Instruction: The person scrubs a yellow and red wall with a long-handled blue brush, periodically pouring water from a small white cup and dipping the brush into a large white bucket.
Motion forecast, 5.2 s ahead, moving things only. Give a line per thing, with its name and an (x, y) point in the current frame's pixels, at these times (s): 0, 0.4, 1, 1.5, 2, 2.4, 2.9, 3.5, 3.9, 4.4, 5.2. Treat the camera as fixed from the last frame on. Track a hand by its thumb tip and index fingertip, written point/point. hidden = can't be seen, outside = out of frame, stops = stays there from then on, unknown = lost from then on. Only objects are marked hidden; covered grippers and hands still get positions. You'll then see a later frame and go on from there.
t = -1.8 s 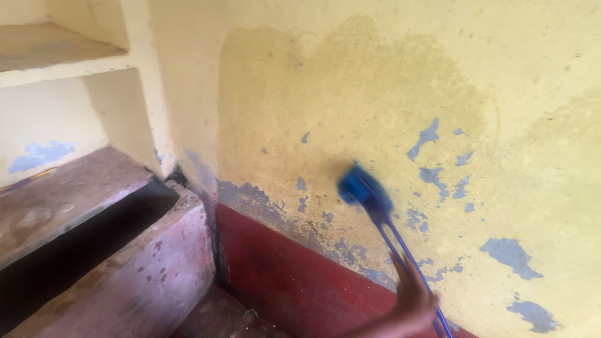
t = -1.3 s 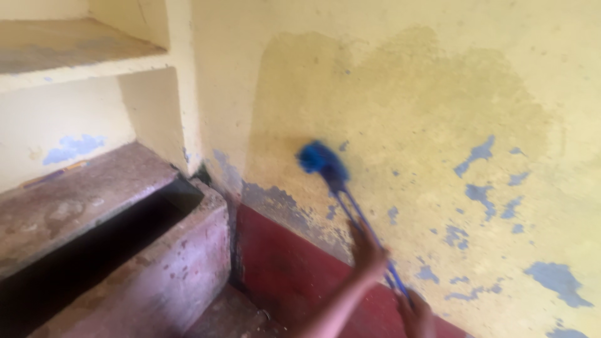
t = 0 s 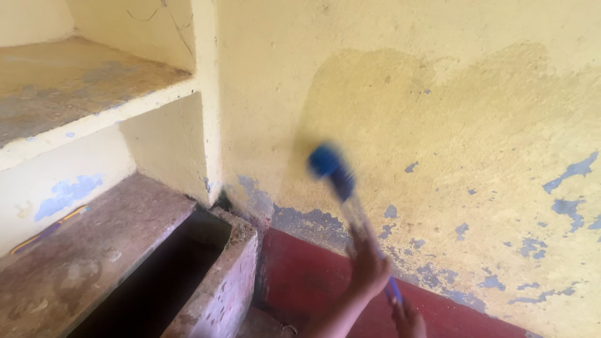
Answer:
long-handled blue scrub brush: (355, 216) (360, 200) (346, 213) (363, 248) (386, 249) (376, 241) (477, 295) (558, 270) (546, 249) (495, 195) outside
left hand: (385, 250)/(362, 218) (397, 234)/(362, 209) (384, 242)/(347, 221) (408, 271)/(367, 251) (433, 275)/(391, 250) (423, 261)/(383, 242) outside/(485, 297) (487, 336)/outside (453, 298)/(450, 291) (407, 246)/(403, 255) (485, 289)/(475, 292)
right hand: (396, 295)/(389, 297) (418, 285)/(419, 285) (406, 292)/(407, 292) (432, 321)/(435, 320) (450, 305)/(453, 305) (454, 305)/(458, 307) outside (510, 321)/(500, 326) (495, 273)/(502, 267) (461, 210)/(490, 206) (559, 263)/(575, 261)

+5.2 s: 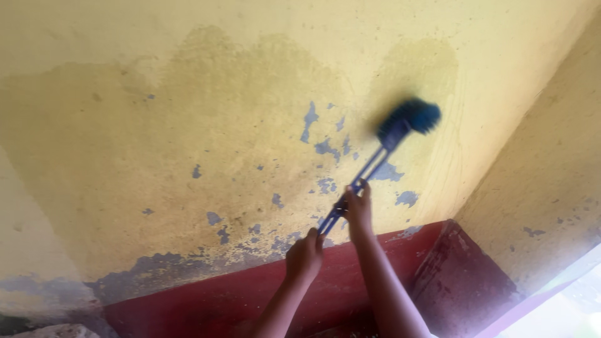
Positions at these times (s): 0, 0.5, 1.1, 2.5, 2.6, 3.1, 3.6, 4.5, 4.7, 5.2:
long-handled blue scrub brush: (369, 170) (402, 170) (412, 172) (422, 162) (420, 182) (375, 254) (334, 245) (314, 243) (281, 256) (251, 262)
left hand: (321, 236)/(318, 241) (358, 233)/(353, 237) (363, 232)/(358, 236) (376, 220)/(371, 225) (371, 233)/(366, 239) (340, 272)/(337, 277) (289, 275)/(285, 280) (258, 286)/(257, 278) (213, 308)/(216, 295) (186, 325)/(185, 323)
right hand: (349, 189)/(358, 180) (383, 187)/(391, 179) (392, 191)/(400, 183) (404, 176)/(411, 168) (400, 195)/(407, 189) (363, 253)/(357, 258) (323, 246)/(321, 247) (294, 249)/(301, 249) (254, 263)/(263, 262) (218, 282)/(228, 280)

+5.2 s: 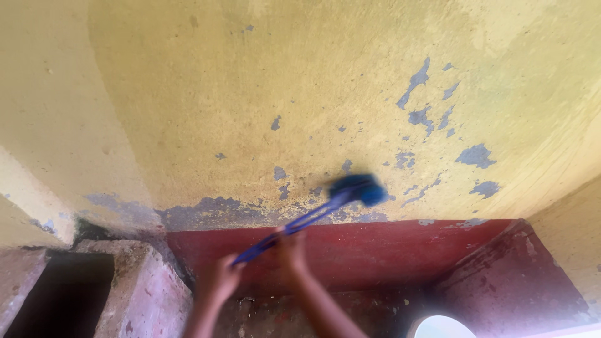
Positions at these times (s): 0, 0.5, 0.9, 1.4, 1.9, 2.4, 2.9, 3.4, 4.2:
long-handled blue scrub brush: (306, 220) (285, 225) (283, 218) (278, 246) (271, 256) (272, 238) (288, 218) (302, 188) (282, 217)
left hand: (241, 264)/(239, 261) (224, 278)/(220, 276) (225, 277)/(221, 279) (237, 288)/(234, 291) (234, 294)/(231, 300) (227, 291)/(225, 291) (236, 275)/(233, 276) (250, 251)/(246, 255) (247, 278)/(246, 281)
right hand: (274, 232)/(282, 231) (259, 239)/(263, 243) (254, 235)/(264, 235) (251, 264)/(264, 264) (249, 270)/(264, 269) (248, 250)/(264, 248) (261, 235)/(273, 230) (273, 209)/(283, 208) (261, 238)/(273, 235)

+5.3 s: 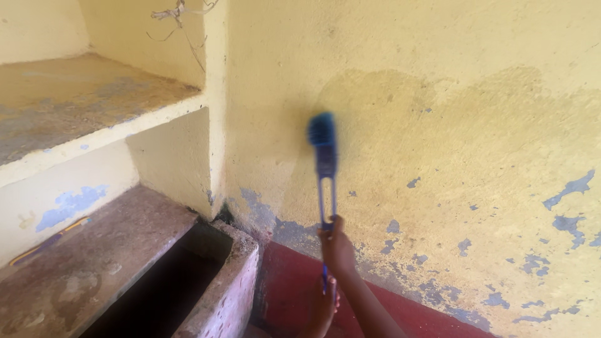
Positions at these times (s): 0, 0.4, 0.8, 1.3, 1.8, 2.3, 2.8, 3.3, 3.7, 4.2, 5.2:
long-handled blue scrub brush: (327, 199) (334, 233) (370, 272) (489, 325) (401, 266) (432, 304) (361, 265) (425, 286) (359, 249) (412, 288) (404, 287)
left hand: (332, 280)/(335, 289) (354, 305)/(357, 306) (374, 284)/(359, 270) outside/(492, 309) (427, 275)/(389, 258) (466, 321)/(424, 285) (395, 277)/(356, 259) (473, 316)/(426, 283) (396, 263)/(357, 243) (449, 311)/(407, 275) (452, 315)/(407, 285)
right hand: (322, 231)/(333, 222) (335, 261)/(343, 248) (390, 297)/(389, 294) outside (472, 319)/(474, 318) outside (425, 315)/(430, 320) (458, 325)/(460, 328) (422, 309)/(424, 314) (432, 316)/(435, 320) (461, 337)/(461, 337)

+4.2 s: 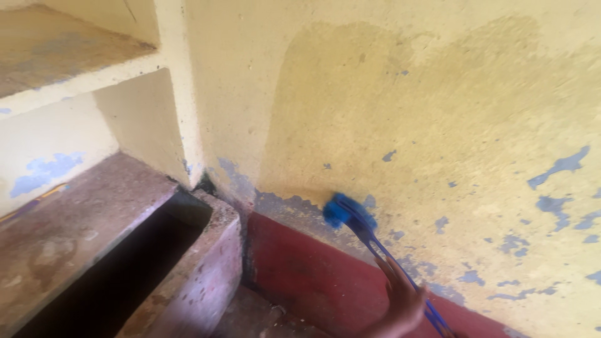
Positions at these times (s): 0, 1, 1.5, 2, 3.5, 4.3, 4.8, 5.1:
long-handled blue scrub brush: (384, 256) (377, 255) (342, 231) (367, 235) (336, 240) (334, 226) (313, 228) (313, 230)
left hand: (417, 278)/(379, 244) (420, 281)/(380, 254) (380, 246)/(340, 228) (404, 256)/(365, 233) (371, 254)/(332, 236) (368, 247)/(328, 223) (344, 238)/(308, 218) (346, 242)/(310, 219)
right hand: (402, 282)/(406, 285) (430, 301)/(431, 300) (403, 286)/(408, 289) (417, 282)/(422, 292) (394, 286)/(401, 288) (390, 277)/(397, 280) (373, 276)/(377, 281) (371, 279)/(377, 283)

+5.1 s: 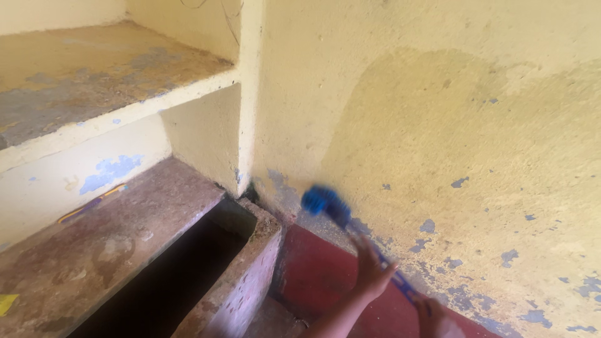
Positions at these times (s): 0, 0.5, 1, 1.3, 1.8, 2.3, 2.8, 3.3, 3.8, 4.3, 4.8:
long-handled blue scrub brush: (361, 242) (388, 202) (362, 244) (392, 198) (376, 216) (380, 245) (454, 274) (542, 325) outside outside outside
left hand: (397, 258)/(359, 231) (428, 234)/(382, 195) (399, 258)/(360, 234) (441, 225)/(391, 188) (416, 241)/(376, 207) (423, 273)/(382, 242) (505, 323)/(460, 271) outside outside outside outside
right hand: (419, 298)/(424, 303) (444, 283)/(451, 291) (417, 300)/(426, 306) (456, 277)/(460, 284) (430, 283)/(433, 292) (441, 311)/(447, 319) outside outside outside outside outside

